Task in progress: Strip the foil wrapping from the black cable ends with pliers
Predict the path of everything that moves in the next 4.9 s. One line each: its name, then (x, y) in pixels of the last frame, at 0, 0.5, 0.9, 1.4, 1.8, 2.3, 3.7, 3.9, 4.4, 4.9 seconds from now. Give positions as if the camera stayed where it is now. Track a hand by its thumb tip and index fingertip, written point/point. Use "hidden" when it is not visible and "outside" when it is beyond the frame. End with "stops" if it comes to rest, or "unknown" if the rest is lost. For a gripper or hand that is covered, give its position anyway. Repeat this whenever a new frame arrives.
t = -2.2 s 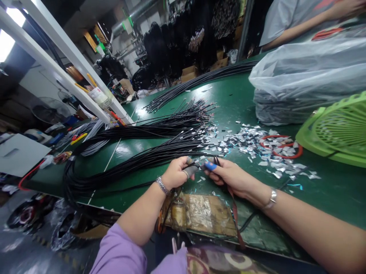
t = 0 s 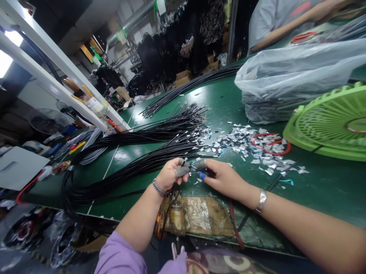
small pliers with red strap: (210, 172) (212, 170) (213, 166) (213, 166) (212, 167) (208, 168) (210, 170) (209, 169) (212, 164) (210, 170)
left hand: (193, 167)/(187, 169) (196, 169)/(188, 171) (196, 173)/(191, 173) (197, 177)/(191, 177) (197, 172)/(190, 173) stops
right hand: (200, 174)/(200, 175) (196, 170)/(198, 165) (195, 172)/(197, 167) (197, 173)/(198, 167) (196, 170)/(198, 166) (194, 174)/(196, 167) (194, 175)/(194, 165) (194, 173)/(194, 164) (196, 166)/(196, 163) (196, 175)/(195, 166)

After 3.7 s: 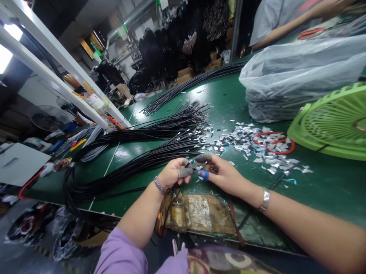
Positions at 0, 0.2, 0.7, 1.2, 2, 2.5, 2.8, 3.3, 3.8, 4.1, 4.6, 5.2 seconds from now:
small pliers with red strap: (212, 168) (211, 168) (214, 162) (212, 168) (218, 162) (217, 166) (217, 167) (219, 169) (218, 170) (219, 164) (216, 166) (215, 164)
left hand: (198, 170)/(191, 171) (198, 171)/(193, 172) (194, 170)/(191, 172) (197, 170)/(192, 172) (199, 172)/(192, 173) (198, 171)/(191, 172) (198, 170)/(191, 172) (198, 170)/(190, 172) (197, 170)/(190, 171) (199, 175)/(193, 175) (201, 178)/(194, 179) (198, 171)/(192, 172)
right hand: (195, 172)/(195, 163) (196, 171)/(196, 162) (198, 164)/(197, 161) (197, 173)/(197, 164) (201, 164)/(200, 157) (201, 166)/(198, 160) (201, 167)/(196, 162) (206, 169)/(195, 164) (208, 171)/(196, 166) (200, 165)/(199, 160) (197, 171)/(197, 164) (197, 168)/(200, 163)

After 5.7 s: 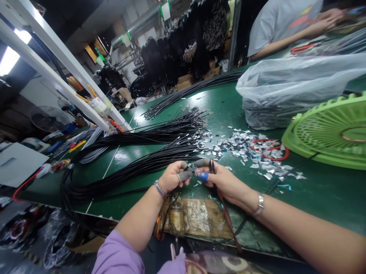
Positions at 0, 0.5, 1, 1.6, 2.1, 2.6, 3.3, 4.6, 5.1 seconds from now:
right hand: (195, 175)/(196, 166) (197, 168)/(199, 164) (196, 177)/(197, 171) (195, 171)/(197, 162) (197, 175)/(198, 165) (199, 168)/(198, 160) (196, 173)/(196, 165) (198, 167)/(202, 163) (196, 169)/(200, 164)

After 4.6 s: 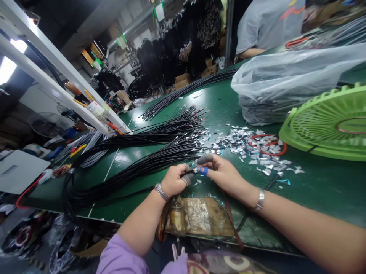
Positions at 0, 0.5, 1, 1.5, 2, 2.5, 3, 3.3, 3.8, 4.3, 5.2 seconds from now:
single black cable: (137, 192) (137, 193) (137, 193) (135, 194) (132, 200) hidden hidden hidden hidden hidden hidden
small pliers with red strap: (213, 165) (215, 163) (209, 170) (211, 168) (211, 185) hidden hidden hidden hidden hidden hidden
left hand: (193, 175)/(192, 175) (197, 175)/(191, 176) (196, 173)/(189, 173) (193, 169)/(185, 170) (198, 193)/(191, 194) outside outside outside outside outside (144, 233)/(157, 227)
right hand: (196, 167)/(200, 162) (195, 168)/(199, 163) (192, 172)/(196, 172) (195, 169)/(196, 168) (199, 188)/(202, 190) (202, 239)/(210, 238) outside (181, 259)/outside (175, 254)/(187, 267) (183, 249)/(192, 266) (196, 217)/(200, 216)

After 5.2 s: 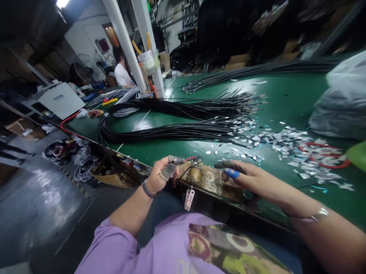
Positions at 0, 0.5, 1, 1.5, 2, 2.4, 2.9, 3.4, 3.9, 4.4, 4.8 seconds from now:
small pliers with red strap: hidden (254, 144) (247, 146) (237, 148) (240, 147) (240, 148) (239, 151) (240, 149) (240, 149) (241, 148) (247, 146)
left hand: (178, 165)/(181, 169) (223, 142)/(218, 142) (220, 148)/(218, 148) (225, 139)/(216, 144) (219, 145)/(218, 145) (221, 144)/(218, 143) (230, 143)/(216, 148) (226, 142)/(215, 149) (224, 155)/(217, 158) (229, 145)/(219, 149) (231, 141)/(217, 147)
right hand: (226, 171)/(222, 175) (231, 142)/(232, 142) (227, 142)/(229, 146) (228, 143)/(221, 147) (228, 142)/(221, 150) (229, 144)/(226, 153) (229, 146)/(220, 151) (228, 147)/(221, 143) (227, 146)/(232, 156) (228, 144)/(236, 154) (232, 143)/(232, 137)

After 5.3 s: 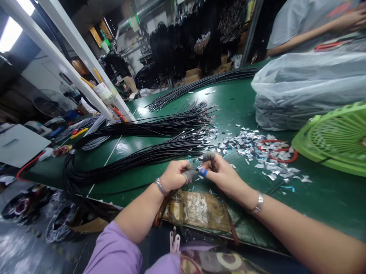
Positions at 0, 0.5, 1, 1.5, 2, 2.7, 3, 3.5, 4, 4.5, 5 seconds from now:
small pliers with red strap: (213, 165) (220, 162) (208, 178) (205, 165) (208, 165) (204, 162) (202, 164) (209, 163) stops
left hand: (199, 173)/(191, 176) (189, 170)/(187, 173) (185, 171)/(187, 171) (189, 157)/(185, 164) (195, 169)/(192, 169) (194, 159)/(187, 167) (196, 165)/(188, 168) (194, 164)/(188, 166) (190, 170)/(189, 171) (194, 174)/(193, 175) (186, 173)/(187, 176)
right hand: (199, 169)/(203, 162) (202, 160)/(206, 154) (200, 175)/(198, 173) (199, 165)/(196, 166) (202, 166)/(205, 170) (202, 167)/(196, 161) (206, 169)/(195, 164) (200, 165)/(196, 167) (196, 167)/(197, 169) stops

